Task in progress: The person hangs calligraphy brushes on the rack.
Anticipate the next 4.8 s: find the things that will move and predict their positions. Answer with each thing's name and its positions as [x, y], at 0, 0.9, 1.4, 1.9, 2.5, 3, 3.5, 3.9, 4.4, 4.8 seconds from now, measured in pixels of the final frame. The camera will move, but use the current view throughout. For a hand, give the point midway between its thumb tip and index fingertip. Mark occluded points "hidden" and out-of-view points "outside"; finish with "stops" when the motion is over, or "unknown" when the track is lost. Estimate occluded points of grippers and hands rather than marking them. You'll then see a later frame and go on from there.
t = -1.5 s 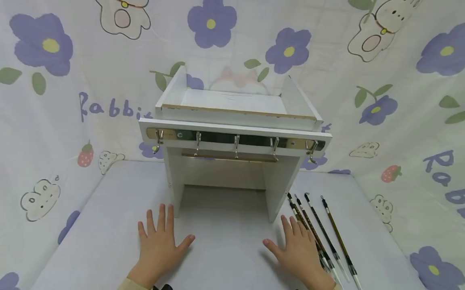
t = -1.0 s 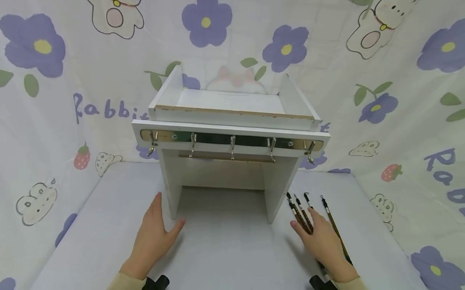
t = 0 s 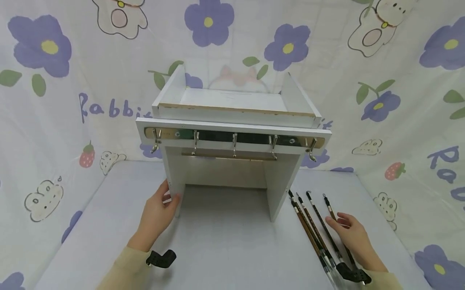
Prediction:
brown calligraphy brush with black ends: [342, 238] [341, 238] [342, 238] [341, 238] [341, 237] [341, 234] [346, 225] [343, 215] [336, 209] [333, 213]
right hand: [328, 209] [334, 215] [332, 216] [332, 218] [331, 219] [332, 217] [335, 205] [334, 194] [328, 190] [325, 195]

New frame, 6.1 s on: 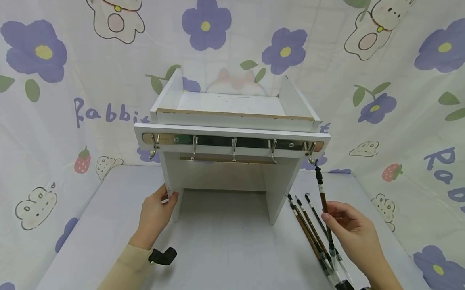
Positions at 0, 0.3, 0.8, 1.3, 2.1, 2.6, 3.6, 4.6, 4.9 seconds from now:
brown calligraphy brush with black ends: [327, 222] [326, 222] [324, 222] [323, 221] [314, 212] [303, 201] [292, 199] stops
right hand: [318, 204] [317, 205] [316, 205] [315, 205] [307, 199] [298, 196] [293, 193] [317, 206] [320, 214]

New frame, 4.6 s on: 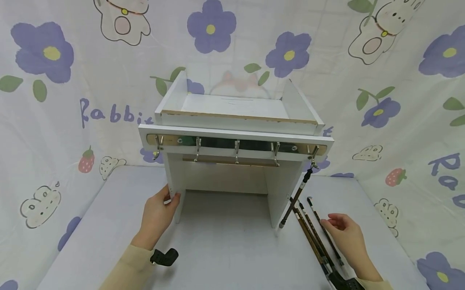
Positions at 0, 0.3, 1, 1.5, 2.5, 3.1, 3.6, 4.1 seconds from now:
thin black calligraphy brush: [326, 236] [326, 236] [327, 236] [328, 236] [330, 236] [337, 222] [342, 210] [346, 206]
right hand: [319, 210] [323, 217] [324, 222] [323, 224] [324, 224] [328, 210] [331, 204] [332, 202]

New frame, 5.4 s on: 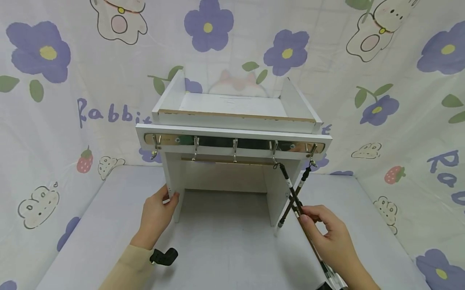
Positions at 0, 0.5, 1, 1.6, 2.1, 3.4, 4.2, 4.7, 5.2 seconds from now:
thin black calligraphy brush: [302, 213] [302, 212] [300, 212] [299, 211] [290, 208] [262, 198] stops
right hand: [298, 208] [298, 209] [298, 209] [296, 209] [288, 206] [261, 201] [269, 206] [283, 223] [298, 222]

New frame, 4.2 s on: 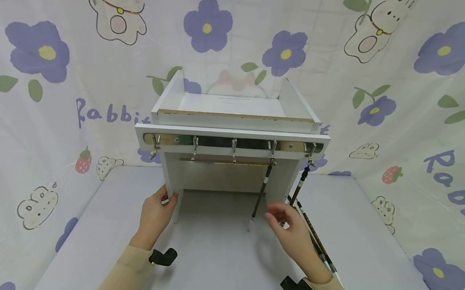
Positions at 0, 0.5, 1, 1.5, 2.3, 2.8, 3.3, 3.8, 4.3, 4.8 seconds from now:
reddish-brown calligraphy brush: hidden [310, 219] [310, 219] [310, 219] [316, 233] [315, 234] [326, 229] [340, 220] [341, 210] [346, 205]
right hand: [268, 206] [282, 223] [297, 221] [309, 214] [309, 219] [311, 224] [318, 219] [327, 206] [330, 201] [333, 198]

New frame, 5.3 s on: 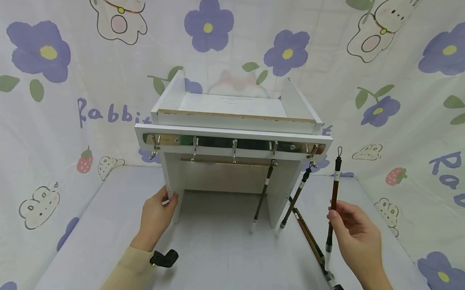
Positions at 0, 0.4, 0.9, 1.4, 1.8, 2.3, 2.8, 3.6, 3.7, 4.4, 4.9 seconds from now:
reddish-brown calligraphy brush: [333, 211] [310, 213] [291, 214] [277, 216] [268, 214] [261, 213] [258, 212] [255, 211] [255, 211] [255, 209] [244, 209]
right hand: [325, 202] [306, 206] [289, 208] [275, 210] [268, 208] [261, 206] [257, 205] [255, 205] [255, 205] [256, 203] [245, 203]

